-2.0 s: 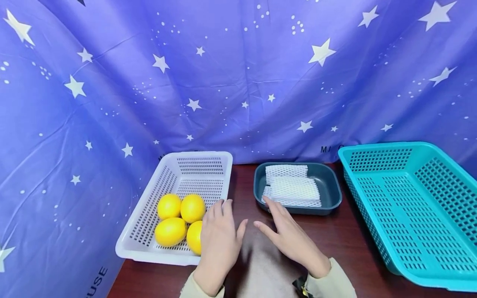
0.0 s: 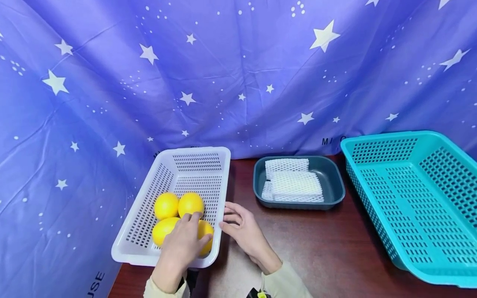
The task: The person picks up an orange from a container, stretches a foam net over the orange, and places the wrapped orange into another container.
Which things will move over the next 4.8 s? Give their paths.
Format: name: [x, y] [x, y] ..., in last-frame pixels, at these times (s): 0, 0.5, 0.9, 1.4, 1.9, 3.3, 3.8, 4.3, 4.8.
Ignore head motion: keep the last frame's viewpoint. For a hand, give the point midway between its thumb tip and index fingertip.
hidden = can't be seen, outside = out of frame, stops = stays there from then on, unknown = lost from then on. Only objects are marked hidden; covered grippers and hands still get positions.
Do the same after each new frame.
orange: [203, 237] [203, 237] [202, 237] [201, 237] [200, 236] [210, 223] [229, 218] [243, 217] [253, 214]
left hand: [212, 227] [210, 235] [212, 235] [211, 235] [210, 233] [217, 218] [238, 213] [253, 214] [262, 208]
right hand: [226, 213] [226, 213] [226, 213] [226, 214] [227, 213] [232, 210] [241, 202] [246, 205] [259, 203]

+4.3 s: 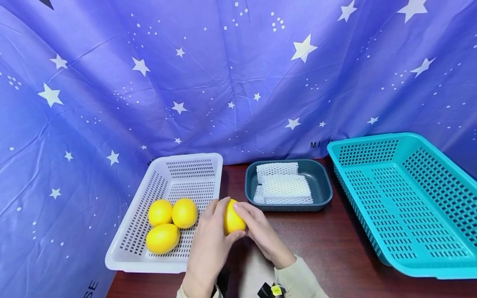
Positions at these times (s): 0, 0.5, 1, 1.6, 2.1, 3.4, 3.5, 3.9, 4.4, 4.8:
orange: [233, 218] [244, 215] [251, 213] [263, 219] [272, 223] [278, 228] [279, 229] stops
left hand: [244, 216] [253, 210] [256, 209] [270, 217] [280, 222] [286, 228] [287, 228] [288, 231] stops
right hand: [237, 208] [250, 205] [261, 203] [272, 212] [279, 217] [286, 225] [286, 227] [288, 228] [286, 229] [288, 225]

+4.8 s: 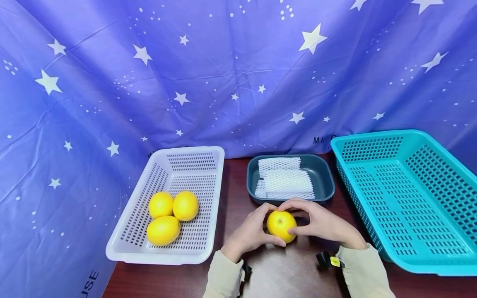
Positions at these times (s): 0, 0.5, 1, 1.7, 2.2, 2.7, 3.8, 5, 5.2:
white foam net sleeve: [287, 181] [287, 181] [286, 182] [286, 183] [286, 177] [293, 176] [291, 177] [275, 193] [273, 194]
left hand: [289, 228] [287, 228] [288, 229] [288, 228] [288, 227] [290, 227] [289, 233] [285, 207] [282, 206]
right hand: [289, 220] [292, 189] [295, 184] [298, 185] [303, 181] [312, 181] [312, 182] [287, 197] [283, 202]

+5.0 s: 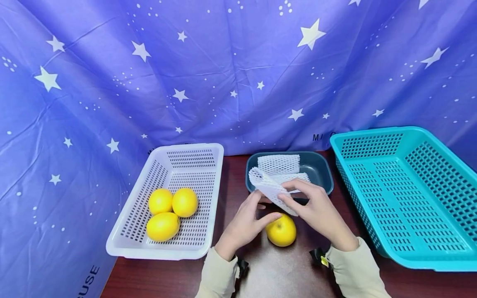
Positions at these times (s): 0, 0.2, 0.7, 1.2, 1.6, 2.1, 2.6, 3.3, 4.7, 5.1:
white foam net sleeve: [274, 190] [271, 191] [268, 187] [271, 190] [270, 190] [270, 192] [264, 203] [273, 205] [278, 211] [279, 213]
left hand: [284, 204] [281, 203] [277, 199] [283, 202] [272, 194] [270, 196] [269, 201] [261, 193] [273, 204] [274, 208]
right hand: [286, 194] [282, 199] [289, 191] [284, 194] [287, 196] [289, 199] [283, 199] [290, 192] [291, 209] [293, 209]

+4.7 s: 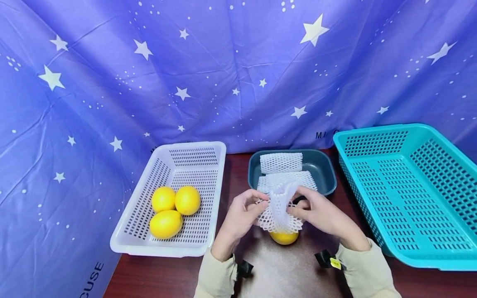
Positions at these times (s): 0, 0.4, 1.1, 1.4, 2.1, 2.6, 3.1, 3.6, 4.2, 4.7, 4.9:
white foam net sleeve: [280, 209] [282, 211] [281, 214] [281, 214] [282, 215] [283, 215] [284, 216] [283, 216] [281, 216] stops
left hand: [275, 202] [277, 206] [277, 212] [277, 213] [276, 218] [274, 221] [271, 213] [286, 219] [284, 220] [285, 222] [286, 224]
right hand: [293, 207] [296, 207] [299, 214] [301, 215] [305, 218] [305, 218] [306, 218] [305, 216] [293, 205] [289, 220] [289, 221]

